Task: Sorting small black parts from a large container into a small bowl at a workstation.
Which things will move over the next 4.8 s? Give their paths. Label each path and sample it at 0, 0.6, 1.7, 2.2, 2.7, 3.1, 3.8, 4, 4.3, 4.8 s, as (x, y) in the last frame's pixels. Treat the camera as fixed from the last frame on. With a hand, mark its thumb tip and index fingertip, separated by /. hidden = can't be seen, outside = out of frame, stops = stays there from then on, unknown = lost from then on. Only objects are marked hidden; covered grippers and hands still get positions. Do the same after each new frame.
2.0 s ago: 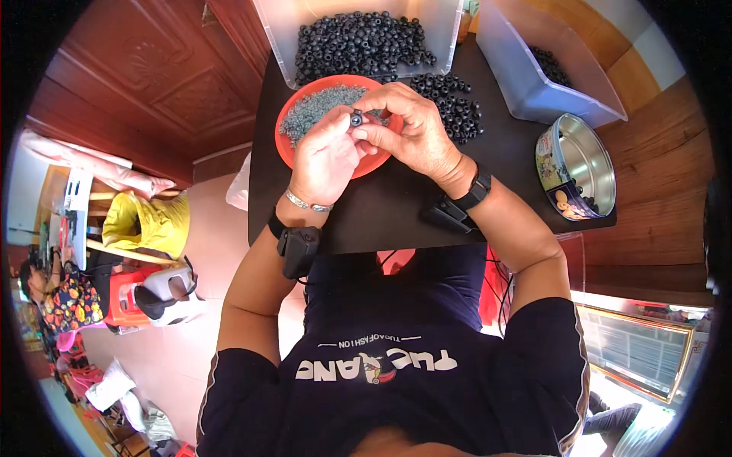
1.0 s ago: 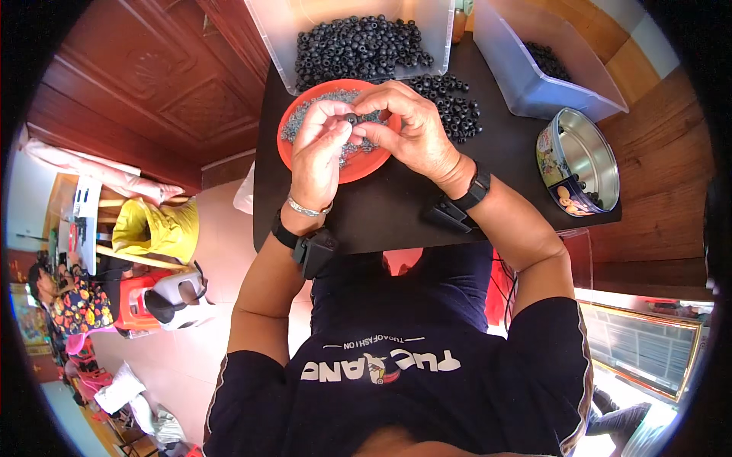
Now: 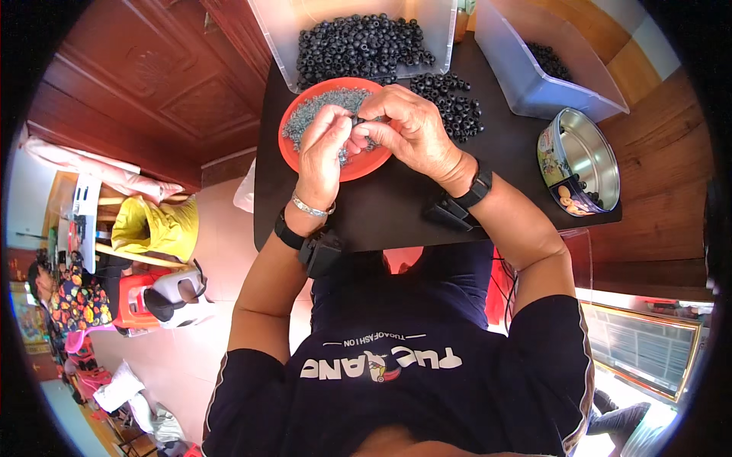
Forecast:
right hand: (363, 131)/(368, 117) (548, 18)/(561, 1) (412, 105)/(409, 97) (439, 95)/(434, 93) (408, 103)/(402, 94) (375, 127)/(357, 98) (372, 133)/(363, 114) (373, 132)/(367, 117) (371, 133)/(359, 112) (369, 140)/(357, 118)

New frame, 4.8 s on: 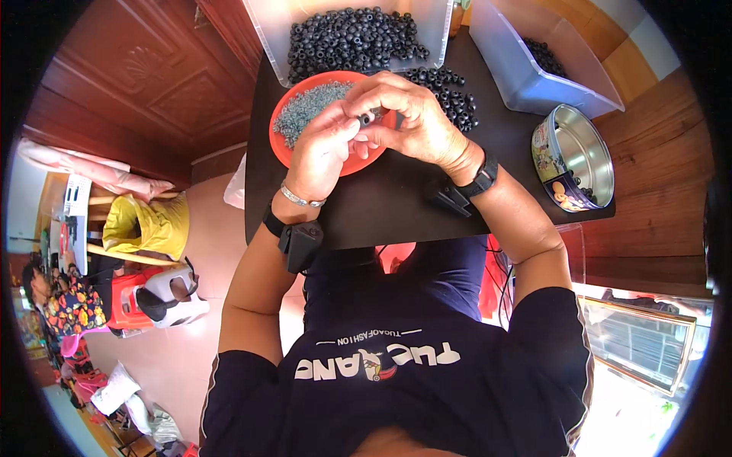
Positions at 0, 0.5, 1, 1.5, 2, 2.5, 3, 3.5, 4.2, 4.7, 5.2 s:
small black plastic part: (365, 119) (363, 118) (344, 106) (333, 144) (324, 183) (318, 173) (307, 181) (351, 161) (361, 157) (365, 160) (347, 178)
left hand: (349, 118)/(366, 111) (351, 117)/(369, 112) (327, 106)/(344, 102) (280, 84)/(291, 83) (307, 185)/(326, 182) (302, 173)/(320, 176) (295, 184)/(313, 181) (338, 165)/(357, 163) (348, 157)/(362, 159) (351, 157)/(371, 160) (334, 177)/(357, 170)
right hand: (366, 132)/(354, 110) (369, 130)/(362, 112) (367, 115)/(362, 97) (360, 138)/(352, 132) (374, 123)/(373, 116) (367, 130)/(371, 122) (367, 113)/(373, 110) (375, 145)/(376, 138) (368, 156)/(364, 146) (370, 157)/(364, 149) (358, 190)/(351, 178)

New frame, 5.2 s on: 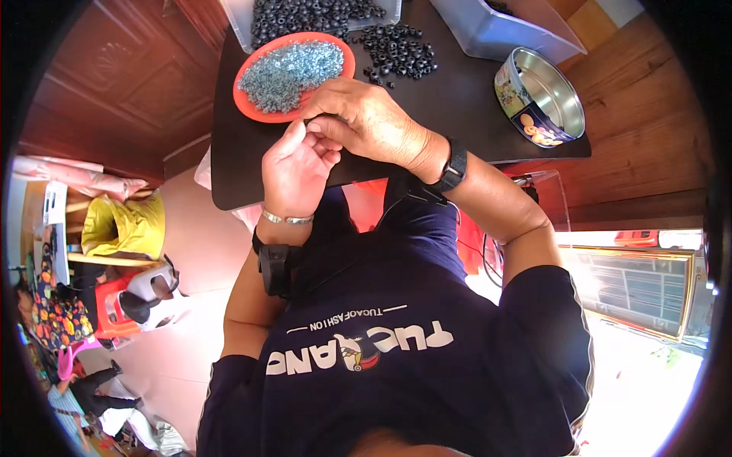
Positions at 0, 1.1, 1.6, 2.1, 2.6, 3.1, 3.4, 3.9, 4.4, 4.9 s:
small black plastic part: (307, 122) (316, 126) (319, 126) (326, 126) (345, 120) (352, 122) (346, 120) (349, 121) (346, 124) (347, 116)
small black plastic part: hidden hidden (354, 79) (349, 83) (352, 104) (351, 115) stops
left hand: (294, 123)/(316, 114) (301, 129)/(322, 129) (307, 128)/(327, 127) (311, 128)/(333, 130) (326, 117)/(352, 125) (334, 117)/(357, 126) (327, 116)/(350, 121) (330, 116)/(353, 115) (329, 118)/(352, 116) (323, 123)/(353, 119)
right hand: (318, 129)/(309, 117) (394, 84)/(388, 76) (365, 77)/(345, 69) (360, 81)/(340, 76) (363, 103)/(345, 97) (362, 113)/(345, 109) (357, 128)/(341, 106) (351, 139)/(344, 110) (344, 138)/(344, 113) (353, 118)/(355, 100)

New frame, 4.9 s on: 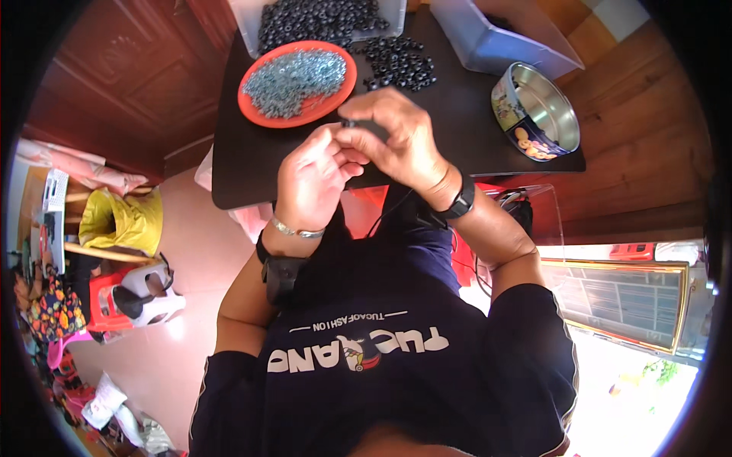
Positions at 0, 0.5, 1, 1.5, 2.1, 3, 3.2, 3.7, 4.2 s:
small black plastic part: hidden hidden hidden (347, 123) (333, 127) (286, 137) (286, 139) (302, 132) (323, 133)
left hand: (323, 129)/(352, 126) (310, 131)/(332, 134) (309, 131)/(332, 135) (327, 126)/(354, 126) (316, 131)/(341, 128) (274, 143)/(294, 139) (274, 143)/(292, 139) (288, 135)/(308, 130) (308, 134)/(328, 131)
right hand: (352, 125)/(355, 108) (443, 13)/(446, 5) (399, 77)/(399, 68) (353, 117)/(337, 116) (346, 135)/(334, 116) (323, 92)/(316, 88) (319, 99)/(314, 98) (312, 109)/(306, 111) (329, 133)/(327, 126)

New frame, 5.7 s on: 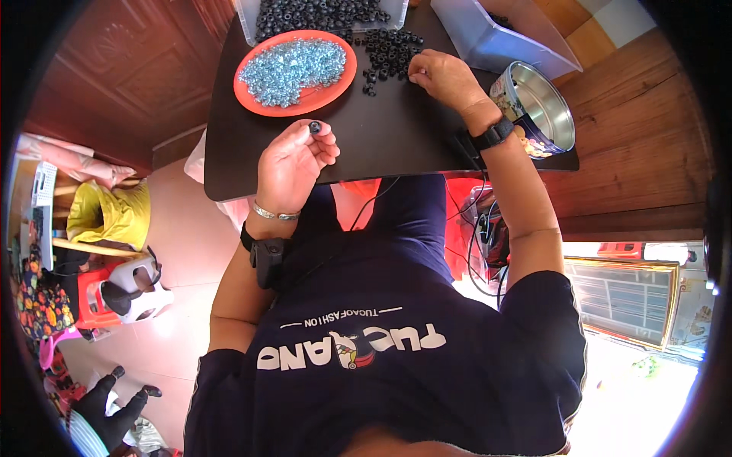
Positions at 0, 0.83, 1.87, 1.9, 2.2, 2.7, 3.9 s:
small black plastic part: hidden hidden (360, 95) (356, 96) (347, 106) (333, 123) (327, 128)
right hand: (415, 78)/(415, 72) (424, 69)/(422, 64) (368, 90)/(358, 88) (364, 92)/(352, 91) (342, 104)/(332, 106) (342, 122)/(328, 114) (337, 127)/(334, 117)

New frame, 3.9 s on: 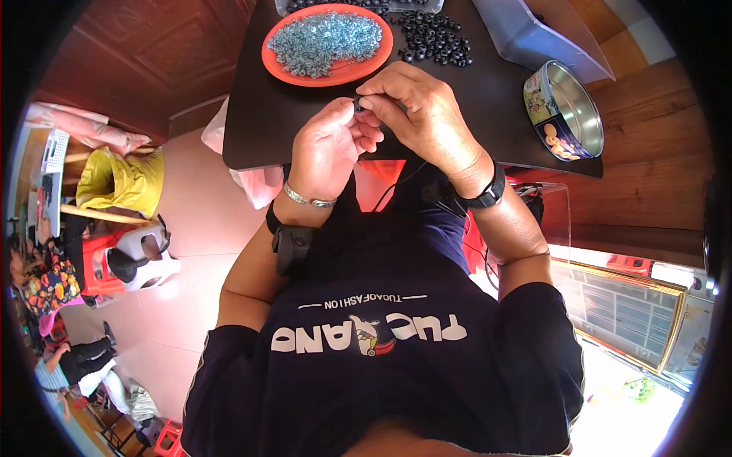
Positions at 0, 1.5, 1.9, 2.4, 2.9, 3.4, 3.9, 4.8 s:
left hand: (342, 103)/(364, 110) (342, 102)/(359, 106) (343, 102)/(364, 103) (341, 102)/(366, 97) (339, 106)/(360, 105) (337, 106)/(350, 113) (332, 99)/(362, 93) (330, 112)/(350, 114)
right hand: (370, 101)/(368, 91) (364, 120)/(369, 93) (369, 117)/(372, 95) (367, 116)/(369, 90) (360, 124)/(361, 99) (356, 123)/(355, 102) (439, 31)/(441, 14) (456, 31)/(458, 26)

